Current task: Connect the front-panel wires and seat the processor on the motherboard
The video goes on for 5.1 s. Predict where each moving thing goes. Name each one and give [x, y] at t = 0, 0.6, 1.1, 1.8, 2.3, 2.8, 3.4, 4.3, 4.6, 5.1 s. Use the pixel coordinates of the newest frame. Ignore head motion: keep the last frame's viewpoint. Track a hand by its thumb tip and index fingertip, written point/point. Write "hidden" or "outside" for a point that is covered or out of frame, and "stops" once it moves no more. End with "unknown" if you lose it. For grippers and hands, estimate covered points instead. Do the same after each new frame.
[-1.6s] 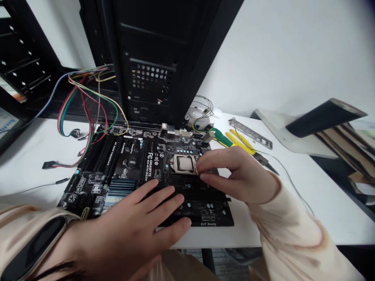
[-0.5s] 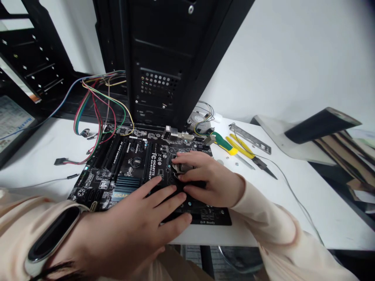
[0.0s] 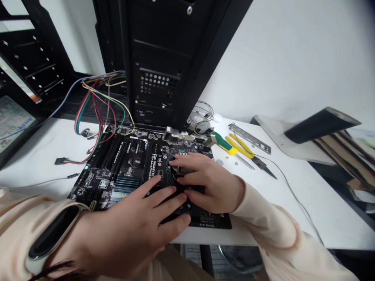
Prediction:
right hand: [186, 190]/[178, 187] [184, 183]/[176, 180] [180, 175]/[170, 163] [179, 176]/[170, 163] [181, 175]/[171, 161] [180, 175]/[171, 161] [181, 174]/[172, 161] [181, 174]/[171, 164] [178, 175]/[168, 166] [173, 176]/[165, 171]

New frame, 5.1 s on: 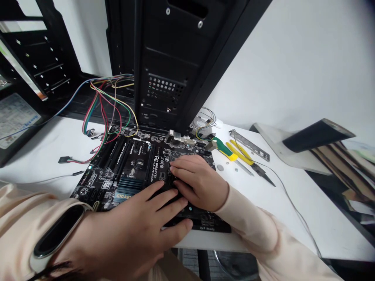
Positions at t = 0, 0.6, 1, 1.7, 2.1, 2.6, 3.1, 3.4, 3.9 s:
left hand: [169, 249]/[191, 221] [169, 251]/[191, 222] [171, 256]/[190, 223] [169, 253]/[190, 223] [171, 256]/[188, 223] [171, 256]/[188, 224] [155, 241]/[189, 223] [155, 241]/[189, 224] [155, 244]/[187, 223]
right hand: [176, 180]/[167, 174] [174, 177]/[169, 177] [173, 178]/[170, 176] [176, 177]/[168, 173] [176, 177]/[167, 171] [175, 178]/[166, 171] [198, 152]/[191, 153] [225, 139]/[216, 135] [218, 141]/[212, 139]

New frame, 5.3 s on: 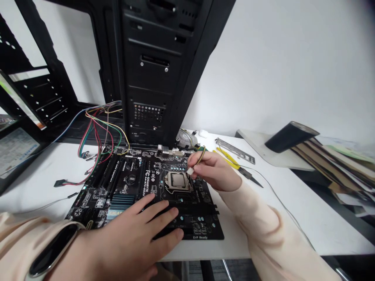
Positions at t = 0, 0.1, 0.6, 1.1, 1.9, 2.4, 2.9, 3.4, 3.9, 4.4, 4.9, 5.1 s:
multicolored fan cable with white connector: [200, 155] [199, 153] [173, 149] [169, 150] [170, 152] [168, 153] [168, 153] [170, 153] [171, 154] [177, 154] [182, 152] [182, 153]
right hand: [190, 168]/[191, 165] [185, 167]/[187, 163] [164, 161]/[161, 162] [160, 163]/[156, 167] [159, 163]/[154, 167] [160, 166]/[153, 169] [166, 169]/[153, 170] [166, 170]/[153, 170] [162, 169]/[153, 170] [185, 141]/[184, 136] [194, 138]/[197, 136] [194, 137]/[199, 139]

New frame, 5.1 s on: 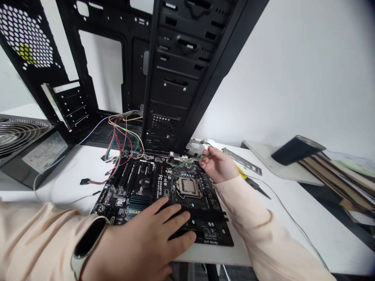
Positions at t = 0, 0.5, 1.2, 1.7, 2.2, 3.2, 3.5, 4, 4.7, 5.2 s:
multicolored fan cable with white connector: [192, 160] [188, 159] [188, 159] [188, 159] [188, 159] [188, 159] [192, 155] [190, 156] [186, 152] [186, 153]
thin loose green wire: [285, 206] [285, 206] hidden hidden hidden [304, 213] [269, 162] [271, 179] [247, 181] [239, 183]
left hand: [179, 269]/[195, 235] [178, 268]/[194, 235] [180, 267]/[189, 247] [179, 270]/[188, 247] [179, 273]/[189, 248] [209, 268]/[219, 219] [196, 168]/[199, 159] [191, 169]/[191, 172] [185, 162]/[186, 166] [190, 171]/[190, 175]
right hand: [205, 146]/[209, 148] [208, 148]/[211, 143] [240, 142]/[243, 138] [227, 159]/[228, 159] [226, 160]/[225, 159] [250, 146]/[248, 149] [246, 148]/[244, 153] [235, 154]/[231, 160] [195, 179]/[191, 181] [194, 168]/[188, 164]

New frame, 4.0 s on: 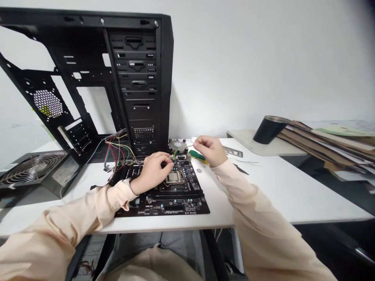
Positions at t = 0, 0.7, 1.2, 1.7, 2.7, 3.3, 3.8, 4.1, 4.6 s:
thin loose green wire: [220, 155] [208, 161] stops
left hand: [170, 163]/[171, 165] [164, 159]/[165, 161] [169, 164]/[170, 167] [168, 163]/[169, 167] [171, 170]/[172, 169] [170, 170]/[171, 170] [171, 171]/[172, 171] stops
right hand: [193, 144]/[195, 149] [170, 168]/[169, 170] [171, 161]/[167, 160] [174, 160]/[172, 160] [175, 166]/[171, 167] [174, 169]/[170, 168] [173, 162]/[172, 164] stops

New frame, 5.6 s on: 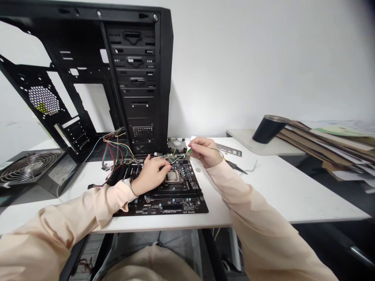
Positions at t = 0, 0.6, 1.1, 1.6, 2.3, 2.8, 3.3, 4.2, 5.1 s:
thin loose green wire: [217, 151] [212, 149] [206, 149] [200, 158] [200, 157] [200, 158] [200, 158] [202, 155] [225, 137]
left hand: [170, 166]/[170, 172] [172, 169]/[169, 173] [170, 168]/[168, 173] [171, 168]/[169, 172] [171, 168]/[171, 172] [171, 167]/[172, 172] [171, 168]/[171, 174] [171, 167]/[171, 173] [162, 160]/[165, 162]
right hand: [188, 145]/[190, 148] [185, 152]/[185, 150] [180, 160]/[178, 153] [170, 170]/[171, 168] [172, 166]/[171, 167] [173, 165]/[171, 166] [172, 166]/[172, 168] [173, 163]/[173, 165] [192, 140]/[196, 144]

